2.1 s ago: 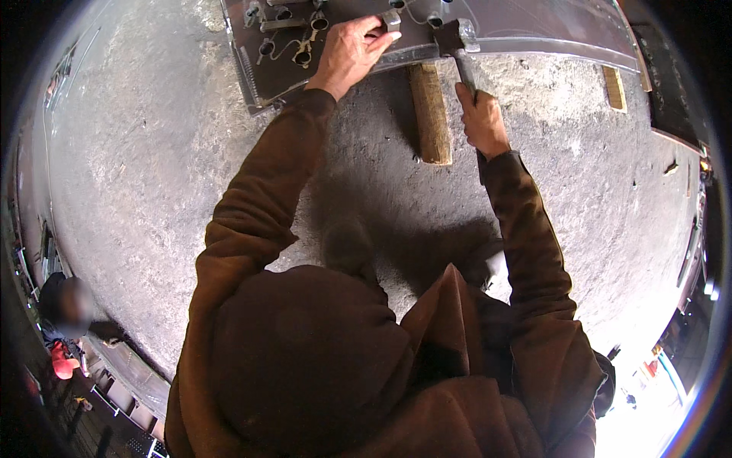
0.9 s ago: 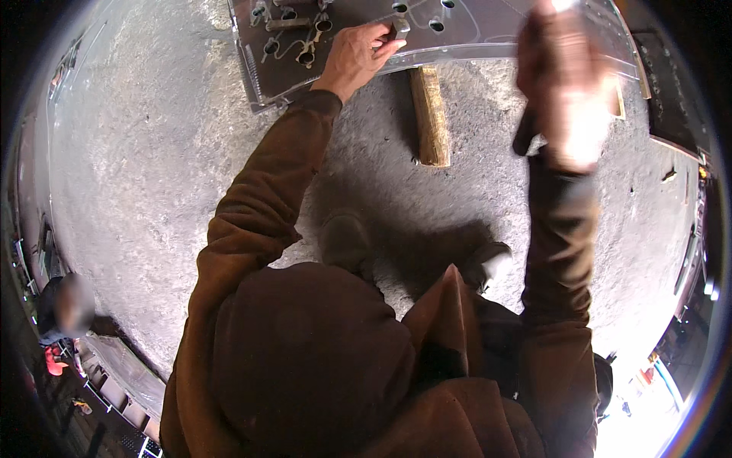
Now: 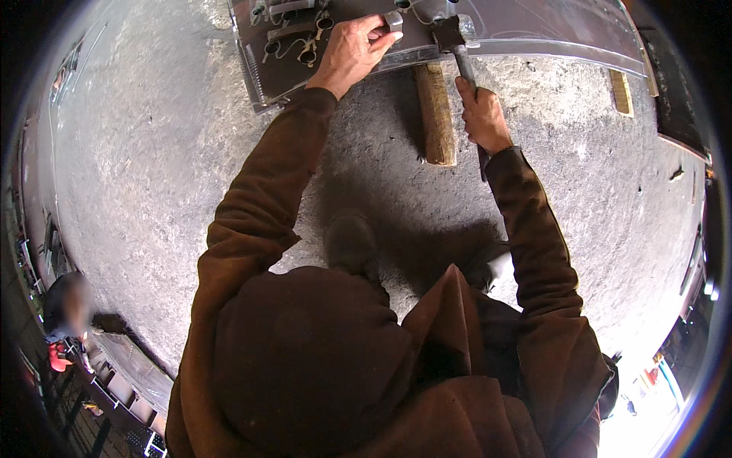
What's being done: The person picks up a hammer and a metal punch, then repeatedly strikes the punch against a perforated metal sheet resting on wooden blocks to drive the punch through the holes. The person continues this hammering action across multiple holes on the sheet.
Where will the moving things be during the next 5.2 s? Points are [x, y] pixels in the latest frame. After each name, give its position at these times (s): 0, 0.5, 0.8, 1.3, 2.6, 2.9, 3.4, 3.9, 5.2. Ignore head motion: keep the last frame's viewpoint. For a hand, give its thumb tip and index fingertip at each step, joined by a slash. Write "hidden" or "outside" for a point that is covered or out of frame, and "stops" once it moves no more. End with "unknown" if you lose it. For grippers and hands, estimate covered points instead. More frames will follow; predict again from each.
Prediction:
steel club hammer: [461, 53] [463, 56] [462, 53] hidden [481, 12] [486, 13] [482, 22] [473, 41] [475, 47]
square steel punch: [391, 23] [402, 28] [403, 24] [413, 23] hidden hidden outside [387, 18] [400, 26]
left hand: [400, 37]/[391, 27] [409, 42]/[403, 29] [408, 42]/[399, 30] [418, 41]/[406, 32] unknown

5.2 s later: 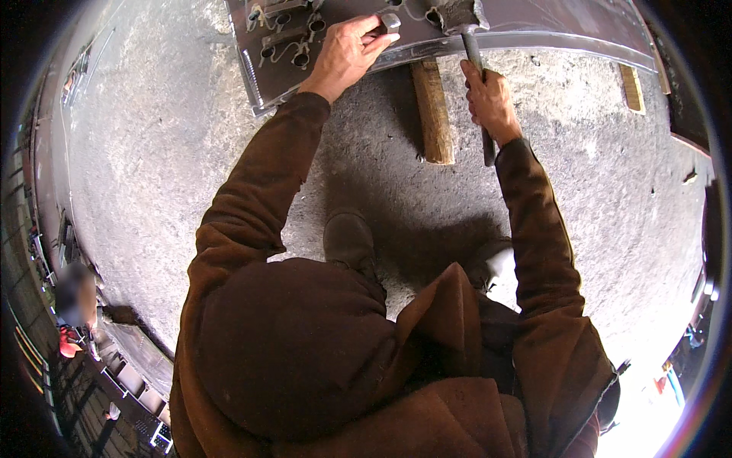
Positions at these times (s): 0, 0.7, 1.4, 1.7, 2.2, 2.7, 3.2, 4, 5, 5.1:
steel club hammer: [470, 41] hidden [492, 34] [483, 44] [486, 46] [486, 46] [454, 48] [458, 35] [478, 46] [480, 47]
square steel punch: [388, 24] [396, 24] [327, 11] [378, 23] [384, 25] [388, 26] [390, 24] [394, 28] hidden hidden
square steel punch: [284, 35] [284, 35] [284, 35] [284, 35] [284, 35] [284, 35] [284, 35] [284, 35] [283, 8] [288, 7]
left hand: [398, 38]/[391, 28] [405, 38]/[397, 28] [341, 18]/[340, 14] [388, 36]/[380, 28] [391, 38]/[384, 28] [393, 34]/[388, 26] [399, 41]/[389, 29] [405, 44]/[393, 33] [264, 18]/[262, 7] [271, 16]/[270, 3]

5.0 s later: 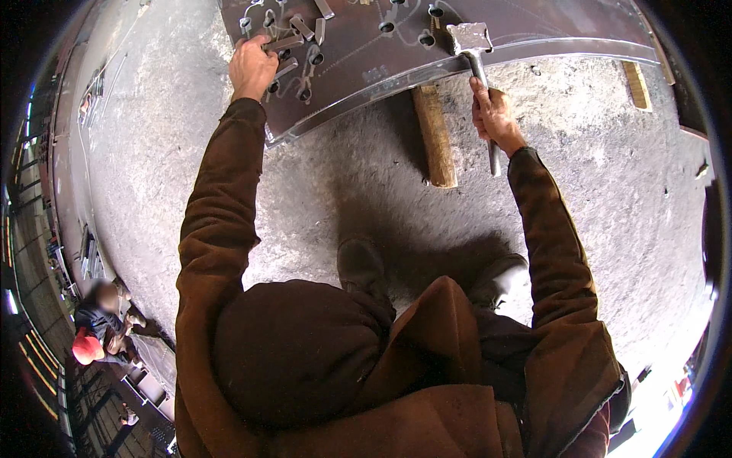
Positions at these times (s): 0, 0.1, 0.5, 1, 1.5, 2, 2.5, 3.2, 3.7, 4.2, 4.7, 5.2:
steel club hammer: [476, 64] [478, 65] [480, 67] [479, 63] [479, 67] [478, 65] [479, 65] [479, 66] [445, 67] [470, 14] [456, 59] [479, 67]
square steel punch: [284, 44] [288, 43] [291, 38] [310, 29] [333, 47] [378, 52] [384, 48] [386, 52] [385, 55] [389, 59] [383, 60] [383, 54]
left hand: [270, 51]/[266, 40] [276, 49]/[273, 36] [285, 43]/[280, 38] [299, 23]/[305, 33] [327, 29]/[333, 36] [390, 56]/[385, 53] [397, 60]/[390, 53] [397, 66]/[390, 58] [397, 68]/[386, 60] [399, 67]/[390, 60] [396, 65]/[384, 62] [396, 63]/[388, 51]
right hand: [471, 80]/[482, 110] [471, 80]/[483, 110] [473, 81]/[482, 112] [472, 79]/[479, 110] [471, 80]/[478, 111] [470, 79]/[479, 112] [470, 79]/[479, 112] [472, 81]/[480, 110] [441, 107]/[457, 118] [446, 54]/[467, 77] [452, 87]/[462, 112] [472, 85]/[484, 111]

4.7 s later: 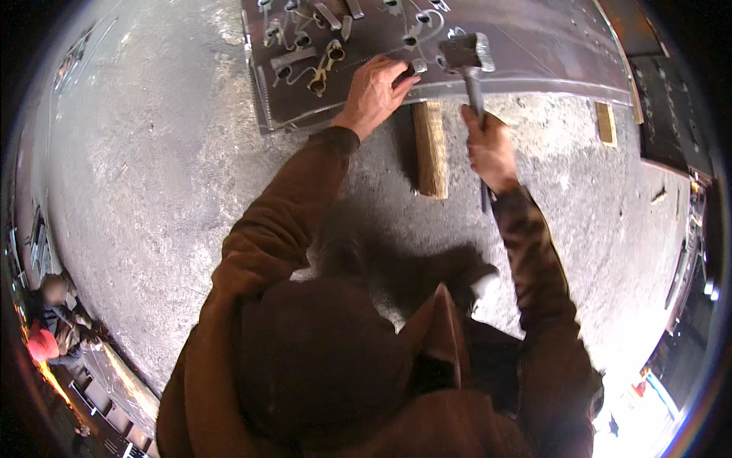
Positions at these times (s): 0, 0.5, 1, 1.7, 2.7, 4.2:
steel club hammer: [472, 82] [487, 93] [487, 94] [502, 65] [489, 88] hidden
right hand: [463, 107]/[466, 130] [478, 108]/[483, 133] [476, 109]/[481, 135] [495, 92]/[493, 119] [482, 106]/[487, 132] [570, 141]/[568, 132]

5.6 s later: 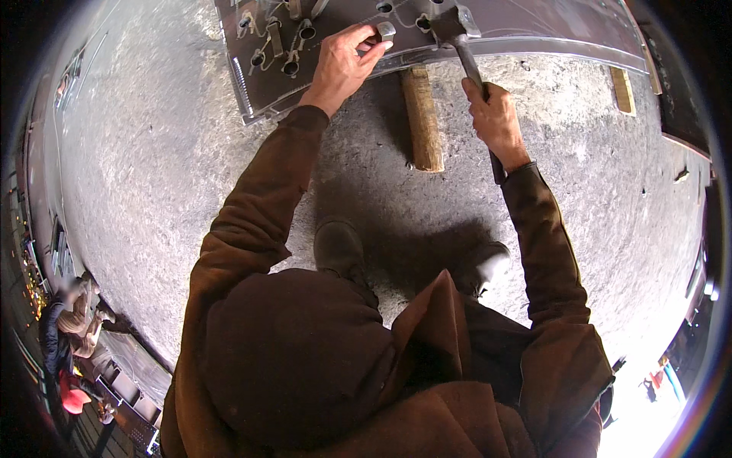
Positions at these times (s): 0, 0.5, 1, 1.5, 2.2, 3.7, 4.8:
steel club hammer: [463, 53] outside [448, 50] [476, 52] [477, 55] [466, 52] [462, 59]
square steel punch: [383, 32] [387, 32] [328, 20] [375, 27] [382, 31] hidden hidden
square steel punch: hidden hidden hidden hidden hidden outside [358, 12]
left hand: [390, 45]/[387, 31] [391, 45]/[384, 36] [340, 27]/[332, 27] [382, 42]/[377, 29] [388, 45]/[385, 28] outside [370, 15]/[370, 17]
right hand: [463, 82]/[473, 104] outside/[505, 27] [453, 74]/[469, 92] [472, 71]/[486, 102] [470, 72]/[484, 103] [465, 70]/[479, 102] [453, 76]/[459, 105]

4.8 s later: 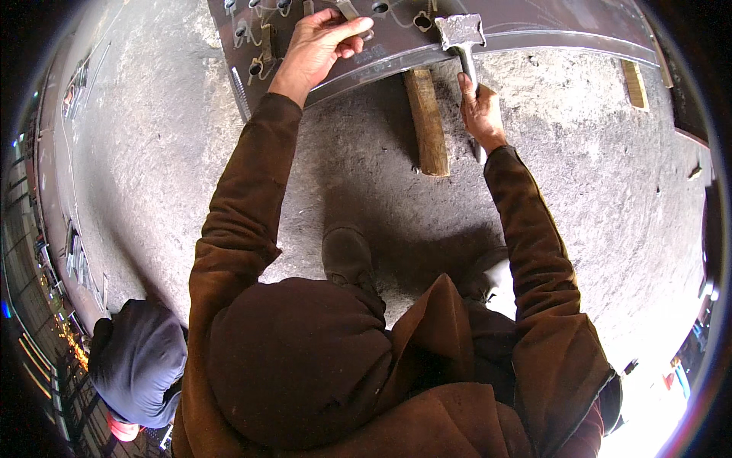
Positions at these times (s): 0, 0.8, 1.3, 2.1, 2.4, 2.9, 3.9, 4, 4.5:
steel club hammer: [467, 57] [465, 58] [464, 59] hidden [464, 52] [481, 56] [432, 45] stops
square steel punch: [352, 16] [385, 29] [385, 34] [397, 40] [392, 45] [380, 28] [386, 39] stops
left hand: [365, 19]/[365, 20] [397, 39]/[388, 30] [396, 46]/[389, 38] [404, 48]/[390, 42] [394, 42]/[382, 39] [390, 40]/[380, 29] [396, 46]/[389, 34] stops
right hand: [458, 76]/[466, 105] [457, 76]/[464, 97] [457, 81]/[466, 102] outside/[562, 27] [449, 88]/[467, 98] [476, 77]/[486, 108] [436, 79]/[460, 101] [438, 78]/[461, 103] [438, 86]/[461, 109]

